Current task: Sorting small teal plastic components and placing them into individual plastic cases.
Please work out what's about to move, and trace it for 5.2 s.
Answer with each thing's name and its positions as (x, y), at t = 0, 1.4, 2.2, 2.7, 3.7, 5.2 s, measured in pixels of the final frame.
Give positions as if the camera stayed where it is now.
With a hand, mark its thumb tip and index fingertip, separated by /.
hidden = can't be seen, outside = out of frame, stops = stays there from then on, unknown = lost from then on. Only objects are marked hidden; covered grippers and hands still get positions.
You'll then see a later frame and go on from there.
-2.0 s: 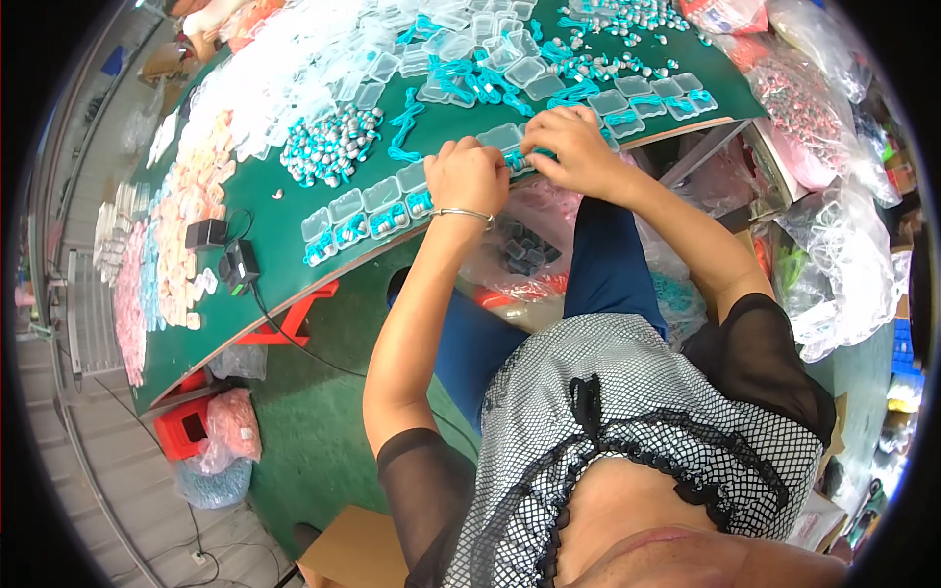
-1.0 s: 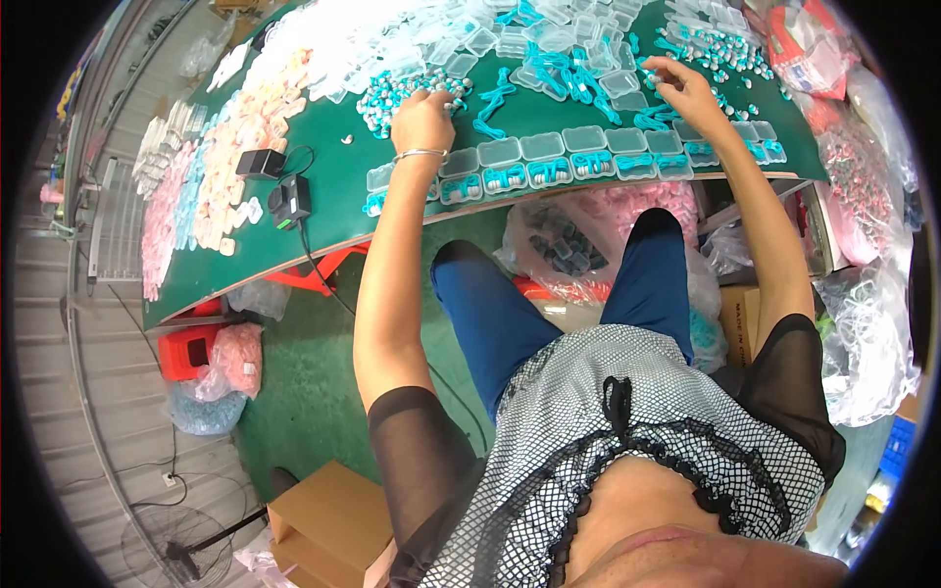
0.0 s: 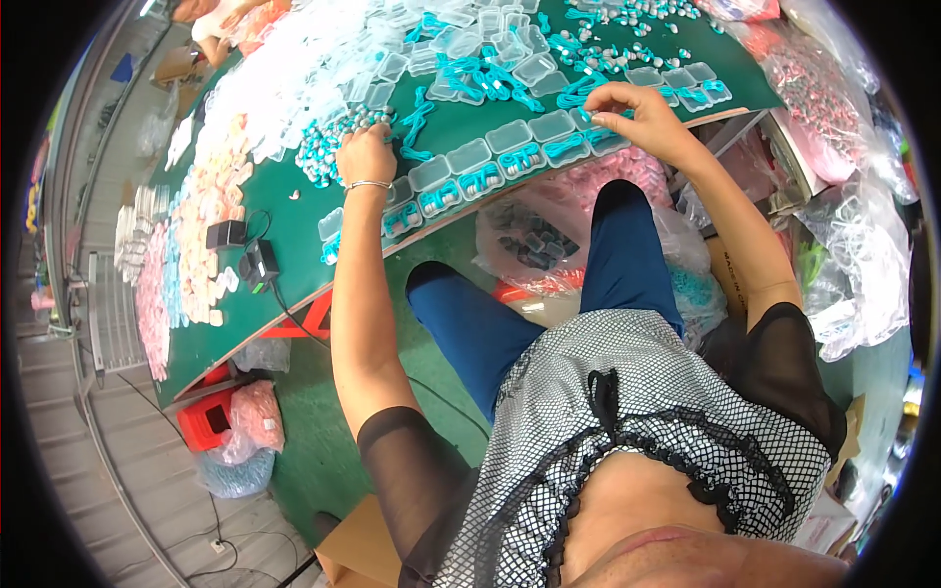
teal and grey earplug: (591, 116) hidden hidden (550, 154) stops
teal and grey earplug: hidden hidden (586, 62) (594, 53) (614, 132) (610, 132)
left hand: (385, 143)/(385, 133) (558, 160)/(566, 145) (542, 153)/(540, 146) (374, 142)/(376, 131) (552, 130)/(549, 122) (605, 153)/(608, 132)
right hand: (597, 116)/(591, 108) (587, 151)/(583, 145) (594, 63)/(589, 57) (598, 53)/(590, 43) (630, 131)/(625, 123) (626, 134)/(621, 125)

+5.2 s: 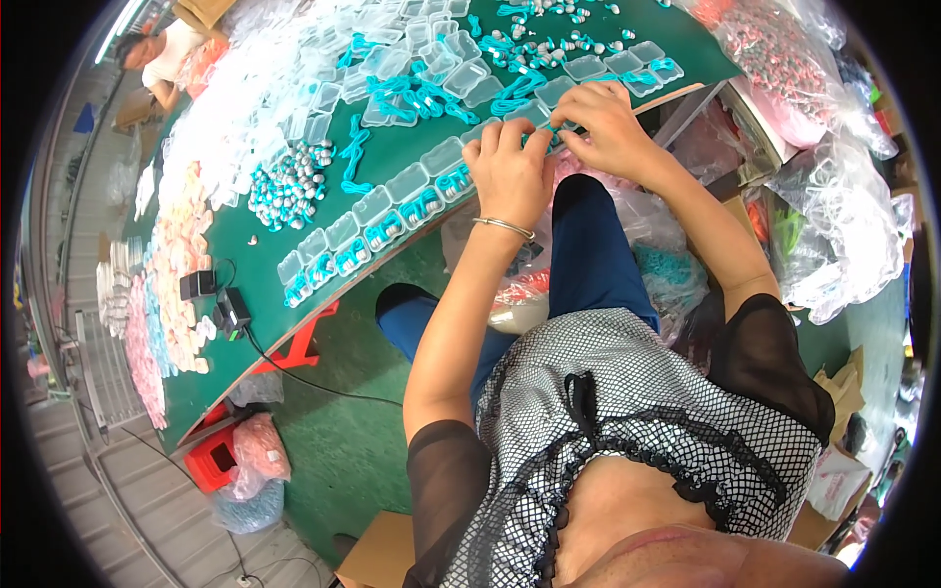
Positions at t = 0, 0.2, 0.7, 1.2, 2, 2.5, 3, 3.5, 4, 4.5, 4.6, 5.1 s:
teal and grey earplug: hidden hidden hidden (560, 49) (566, 69) (581, 91) (577, 105) (578, 109) hidden hidden hidden (556, 130)
teal and grey earplug: hidden hidden hidden hidden hidden (491, 102) (543, 116) hidden hidden hidden hidden (542, 142)
left hand: (547, 156)/(547, 134) (547, 157)/(545, 133) (543, 151)/(537, 122) (413, 161)/(405, 146) (320, 156)/(316, 155) (496, 107)/(499, 94) (562, 115)/(562, 104) (560, 120)/(562, 117) (562, 121)/(564, 121) (564, 117)/(565, 113) (563, 119)/(564, 116) (554, 114)/(555, 110)
right hand: (569, 132)/(562, 123) (565, 133)/(558, 123) (565, 106)/(552, 98) (566, 47)/(556, 41) (572, 71)/(562, 60) (592, 96)/(583, 82) (593, 110)/(591, 100) (595, 111)/(592, 102) (598, 113)/(598, 104) (602, 109)/(601, 101) (605, 98)/(604, 90) (622, 44)/(613, 39)

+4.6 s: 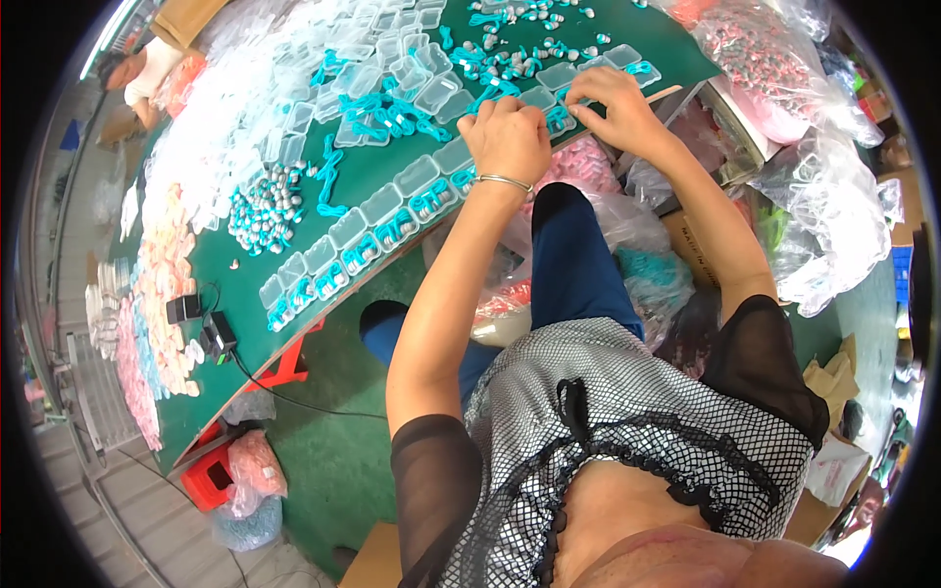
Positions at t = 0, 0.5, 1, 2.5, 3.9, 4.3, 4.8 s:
teal and grey earplug: hidden (587, 52) (584, 50) (584, 86) (559, 119) stops
teal and grey earplug: hidden hidden (298, 198) (544, 89) (545, 131) stops
left hand: (536, 130)/(538, 127) (527, 126)/(528, 122) (305, 193)/(305, 182) (559, 91)/(556, 81) (470, 122)/(461, 106) (302, 193)/(300, 181) (304, 196)/(298, 188)
right hand: (579, 106)/(578, 99) (596, 49)/(588, 44) (588, 47)/(582, 39) (597, 92)/(595, 85) (609, 37)/(600, 28) (599, 31)/(589, 18) (610, 44)/(598, 39)

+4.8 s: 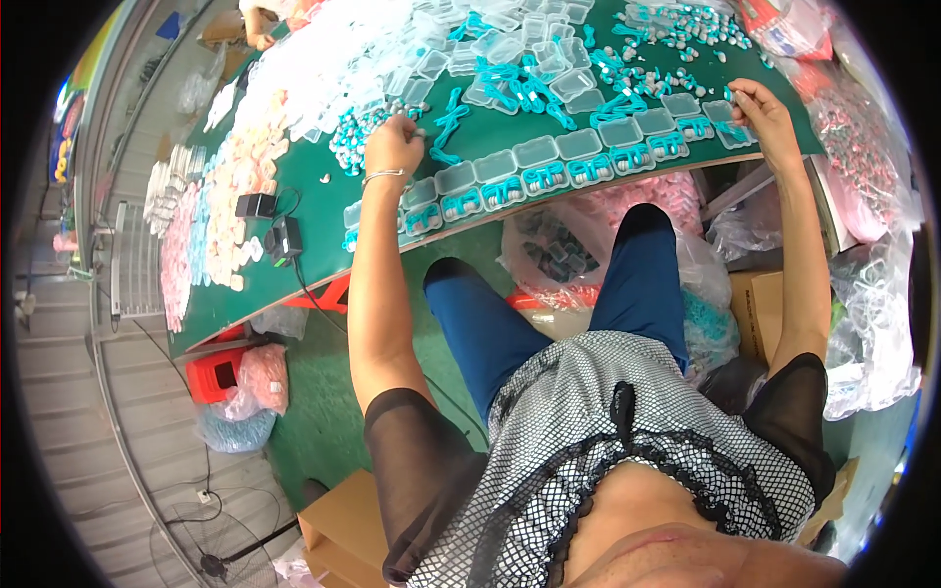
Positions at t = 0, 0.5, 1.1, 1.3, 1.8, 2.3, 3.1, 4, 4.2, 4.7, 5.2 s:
teal and grey earplug: (729, 94) (738, 110) (743, 130) (741, 129) hidden hidden hidden hidden hidden hidden hidden
teal and grey earplug: (418, 132) (596, 83) (707, 116) (721, 116) hidden hidden (719, 121) hidden hidden hidden hidden
left hand: (418, 135)/(414, 126) (601, 91)/(602, 77) (710, 122)/(710, 109) (727, 126)/(725, 115) (738, 134)/(720, 123) (732, 120)/(720, 114) (721, 124)/(723, 117) (722, 124)/(722, 119) (719, 123)/(720, 120) (721, 127)/(722, 114) (727, 140)/(723, 116)
right hand: (738, 93)/(728, 84) (749, 110)/(740, 102) (750, 138)/(747, 129) (747, 140)/(746, 131) (740, 143)/(740, 135) (742, 135)/(739, 129) (740, 138)/(739, 132) (740, 133)/(739, 126) (739, 133)/(740, 126) (735, 130)/(732, 122) (744, 126)/(740, 117)

